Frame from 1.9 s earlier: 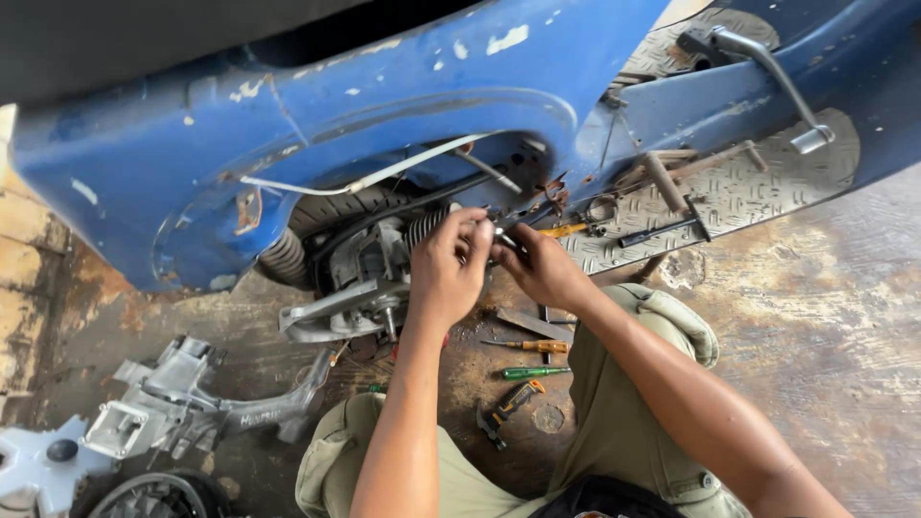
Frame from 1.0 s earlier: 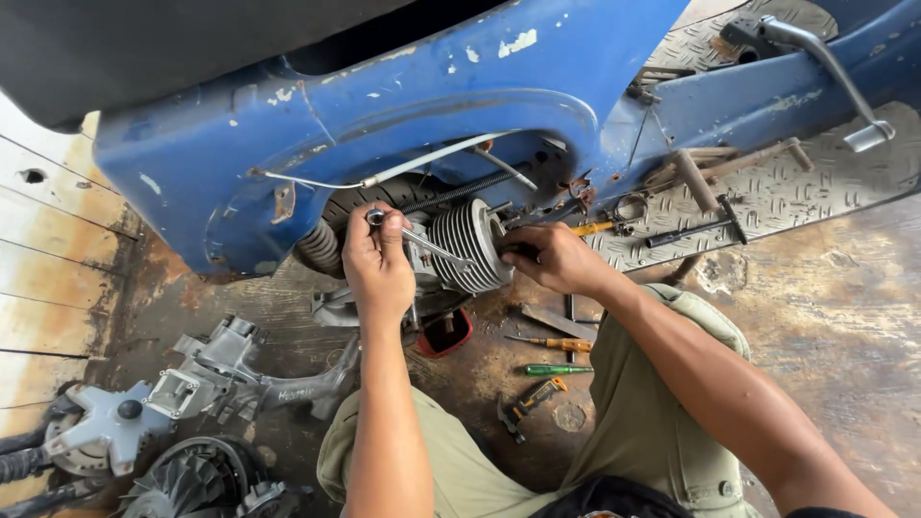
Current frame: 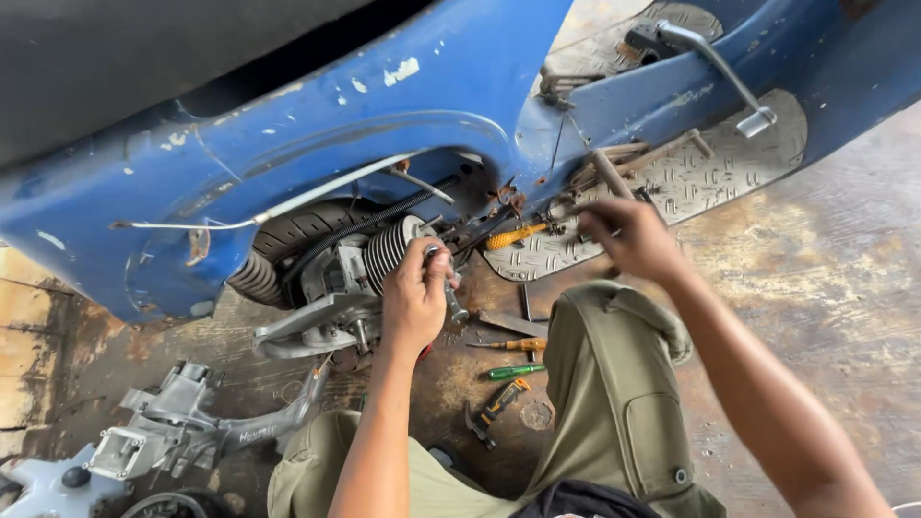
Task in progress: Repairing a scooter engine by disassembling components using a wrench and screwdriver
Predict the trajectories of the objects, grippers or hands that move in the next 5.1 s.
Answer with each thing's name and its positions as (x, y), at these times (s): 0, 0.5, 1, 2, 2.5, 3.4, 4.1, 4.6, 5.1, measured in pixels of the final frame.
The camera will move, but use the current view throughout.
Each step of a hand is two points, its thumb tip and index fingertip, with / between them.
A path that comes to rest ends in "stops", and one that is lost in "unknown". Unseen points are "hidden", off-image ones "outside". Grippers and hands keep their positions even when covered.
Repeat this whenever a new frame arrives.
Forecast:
silver combination wrench: (448, 288) (533, 294) (515, 327) (511, 323) (494, 322) (430, 296) (400, 313) (410, 311) (420, 315)
black T-handle socket wrench: (535, 318) (611, 319) (594, 329) (566, 263) (543, 294) (554, 214) (547, 220) stops
left hand: (443, 251)/(449, 255) (531, 307)/(544, 293) (515, 334)/(516, 322) (511, 329)/(511, 337) (499, 338)/(488, 323) (440, 312)/(427, 304) (391, 316)/(379, 318) (406, 321)/(396, 324) (421, 320)/(412, 329)
right hand: (579, 223)/(572, 216) (584, 321)/(579, 318) (548, 337)/(526, 326) (564, 274)/(557, 268) (577, 236)/(546, 227) (621, 181)/(616, 184) (609, 190)/(601, 190) (610, 188)/(611, 197) (595, 184)/(610, 207)

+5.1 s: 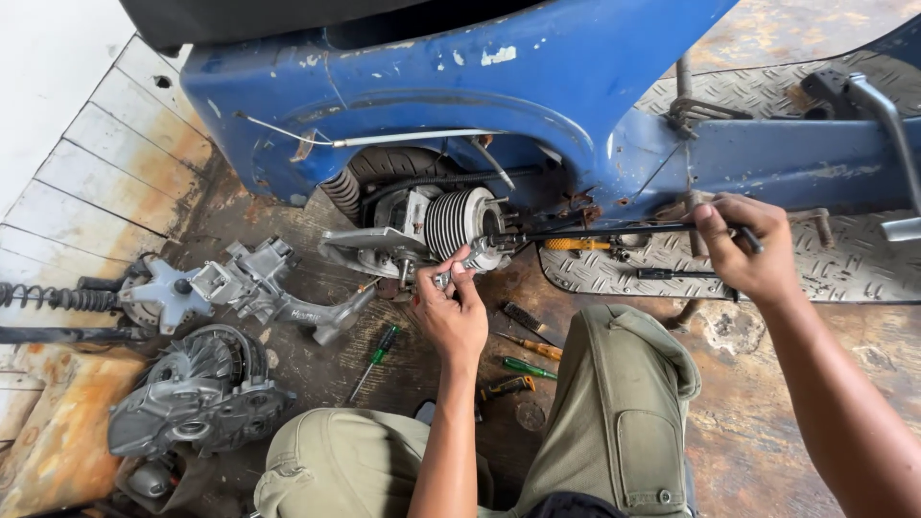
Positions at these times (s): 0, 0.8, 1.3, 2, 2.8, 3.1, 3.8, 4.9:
silver combination wrench: (462, 263) (472, 245) (450, 240) (455, 264) (487, 253) (481, 251) (476, 253) (616, 179)
black T-handle socket wrench: (625, 230) (623, 232) (624, 231) (623, 228) (623, 221) (612, 214) (608, 214) (647, 195)
left hand: (461, 268)/(450, 272) (467, 244)/(459, 242) (441, 233)/(420, 237) (451, 259)/(438, 271) (492, 269)/(483, 282) (479, 273)/(478, 285) (489, 281)/(484, 282) (630, 206)/(598, 204)
right hand: (697, 210)/(704, 242) (699, 207)/(699, 233) (696, 205)/(699, 233) (686, 220)/(686, 222) (720, 167)/(703, 213) (717, 161)/(697, 202) (713, 157)/(706, 205) (750, 173)/(720, 177)

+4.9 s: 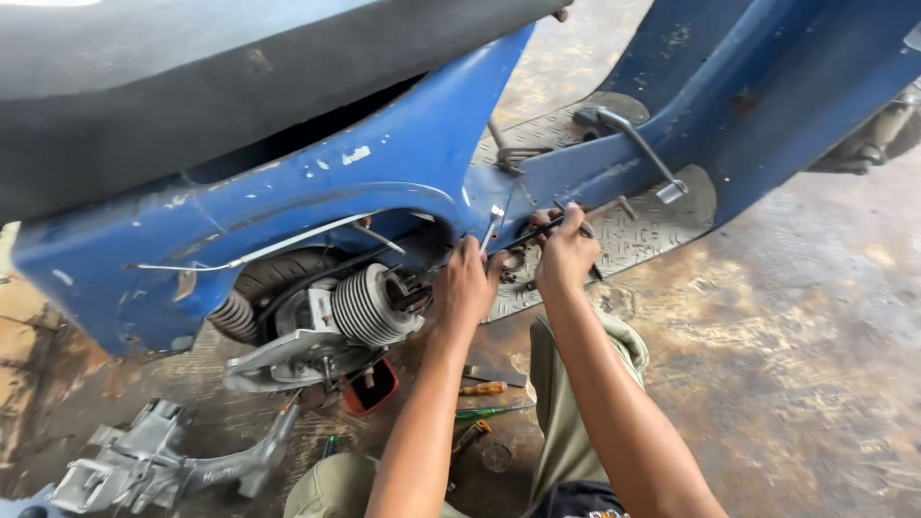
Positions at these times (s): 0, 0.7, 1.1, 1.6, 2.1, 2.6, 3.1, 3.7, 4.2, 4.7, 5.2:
left hand: (508, 254)/(483, 261) (510, 261)/(483, 267) (509, 262)/(482, 268) (509, 258)/(479, 263) (507, 262)/(480, 268) (511, 264)/(488, 268) (511, 267)/(490, 272) (517, 269)/(495, 271) (515, 270)/(491, 270) stops
right hand: (574, 204)/(556, 212) (608, 221)/(570, 205) (597, 222)/(567, 197) (653, 230)/(621, 221) (595, 185)/(567, 207) (568, 209)/(572, 227) (568, 231)/(560, 212) (593, 190)/(558, 205) (571, 212)/(574, 239) (568, 231)/(577, 225) (582, 217)/(576, 228)

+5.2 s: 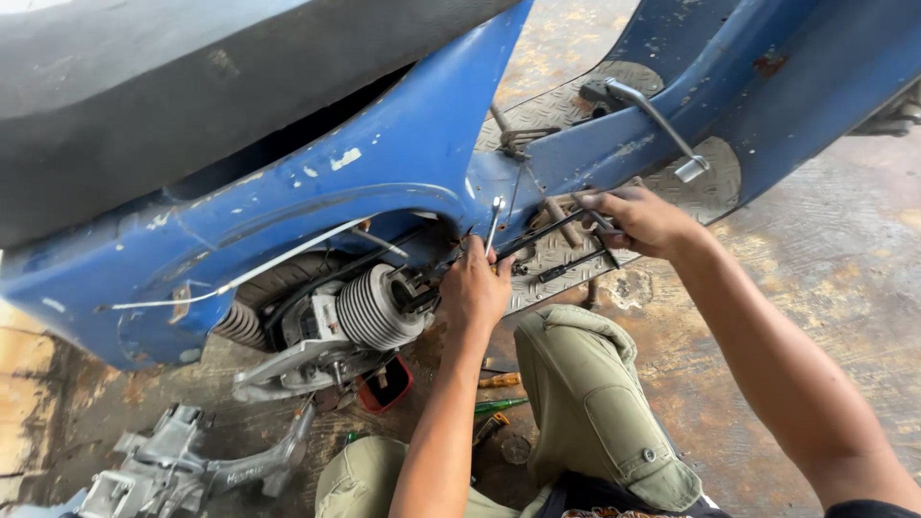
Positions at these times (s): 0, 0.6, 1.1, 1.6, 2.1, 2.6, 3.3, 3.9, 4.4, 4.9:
silver combination wrench: (491, 233) (481, 233) (471, 237) (471, 240) (474, 237) (442, 279) (403, 347) (402, 344) (404, 356) (399, 345)
black T-handle socket wrench: (522, 242) (514, 243) (507, 244) (506, 248) (507, 245) (506, 249) (498, 252) (495, 249) (487, 245) (485, 250)
left hand: (510, 262)/(491, 264) (505, 259)/(483, 263) (497, 262)/(476, 265) (497, 266)/(476, 269) (500, 264)/(477, 267) (454, 292)/(450, 305) (409, 358)/(414, 358) (407, 357)/(418, 358) (408, 360)/(418, 359) (407, 356)/(413, 341)
right hand: (586, 198)/(580, 209) (580, 226)/(582, 233) (567, 208)/(554, 196) (595, 181)/(588, 175) (569, 215)/(576, 211) (600, 195)/(575, 190) (570, 203)/(562, 213) (560, 199)/(560, 202) (558, 196)/(559, 197) (558, 205)/(566, 210)

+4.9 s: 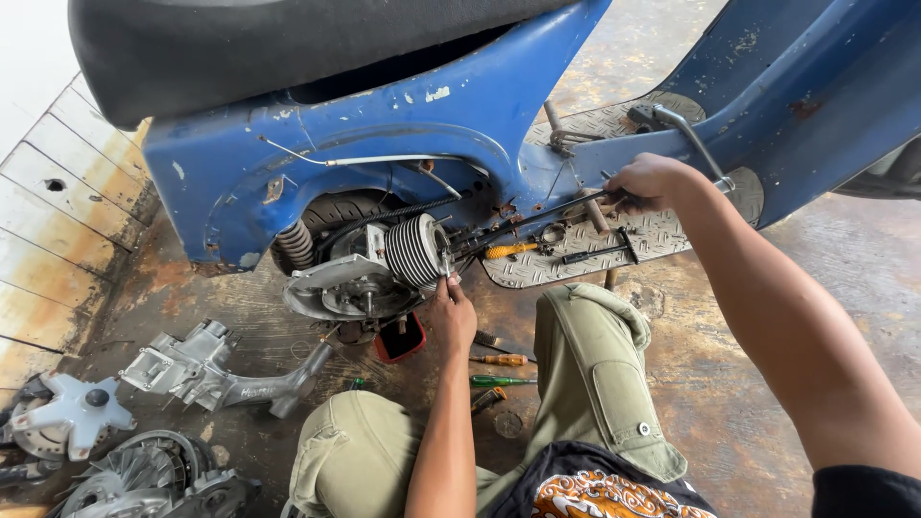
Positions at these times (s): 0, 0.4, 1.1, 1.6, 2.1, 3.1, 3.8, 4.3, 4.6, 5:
left hand: (454, 284)/(459, 277) (447, 276)/(470, 292) (447, 274)/(463, 297) (446, 285)/(469, 303) (439, 285)/(464, 302) (450, 281)/(470, 296) stops
right hand: (610, 185)/(615, 193) (606, 179)/(620, 198) (623, 186)/(634, 192) (591, 174)/(596, 185) (598, 176)/(616, 179) (639, 187)/(613, 173) (605, 182)/(584, 183) (597, 186)/(593, 180) (597, 179)/(589, 185) (598, 185)/(604, 207)

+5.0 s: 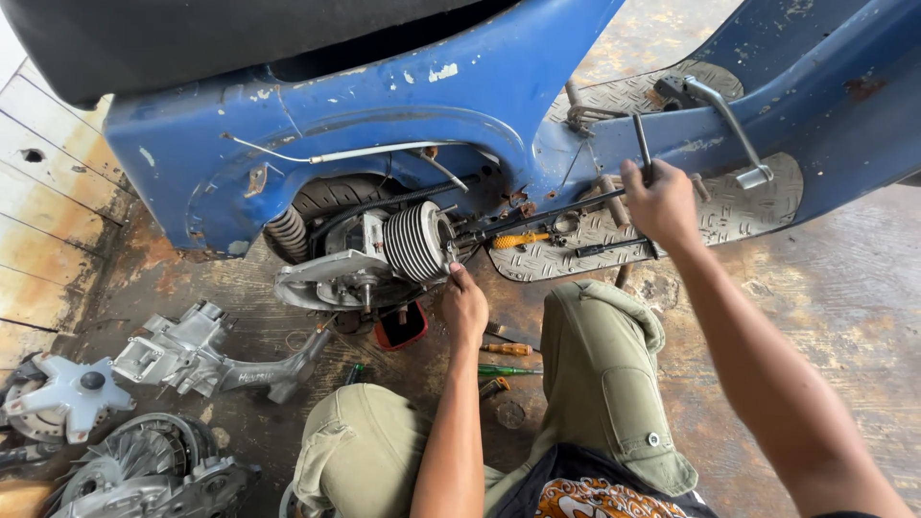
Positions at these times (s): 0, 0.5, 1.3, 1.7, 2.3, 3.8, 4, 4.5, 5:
silver combination wrench: (452, 262) (442, 295) (443, 271) (441, 274) (449, 270) (454, 277) (450, 275) (538, 214) hidden
black T-handle socket wrench: (557, 210) (541, 236) (550, 206) (555, 211) (558, 207) (556, 209) (555, 210) (573, 203) (591, 196)
left hand: (455, 266)/(479, 285) (454, 290)/(459, 298) (446, 277)/(475, 298) (441, 277)/(470, 296) (453, 275)/(481, 295) (460, 284)/(490, 296) (455, 282)/(485, 294) (548, 228)/(531, 227) (594, 201)/(583, 194)
right hand: (627, 169)/(632, 193) (621, 174)/(621, 193) (635, 168)/(636, 176) (651, 184)/(656, 168) (637, 166)/(641, 185) (664, 175)/(651, 161) (668, 188)/(638, 169) (655, 167)/(629, 195) (655, 168)/(642, 163)

